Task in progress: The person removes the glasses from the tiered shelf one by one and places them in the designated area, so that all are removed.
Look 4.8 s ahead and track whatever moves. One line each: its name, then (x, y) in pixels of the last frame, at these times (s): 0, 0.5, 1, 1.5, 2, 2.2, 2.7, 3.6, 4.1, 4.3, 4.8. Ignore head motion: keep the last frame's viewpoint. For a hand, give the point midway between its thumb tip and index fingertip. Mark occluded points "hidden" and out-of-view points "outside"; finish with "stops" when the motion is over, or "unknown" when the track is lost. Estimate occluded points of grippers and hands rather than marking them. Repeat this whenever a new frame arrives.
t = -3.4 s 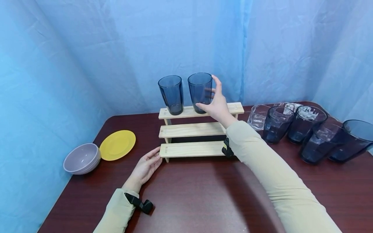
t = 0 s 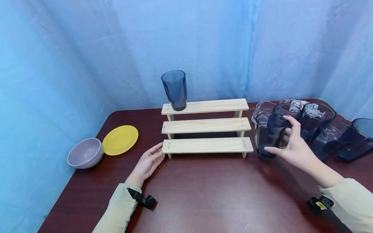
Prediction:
tall dark blue glass: hidden (278, 143) (289, 144) (293, 144) (296, 142) stops

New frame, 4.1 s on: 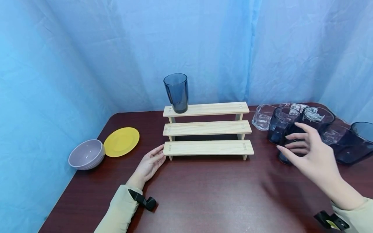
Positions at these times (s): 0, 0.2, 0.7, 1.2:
right hand: (289, 135) (273, 132) (246, 120) (220, 101)

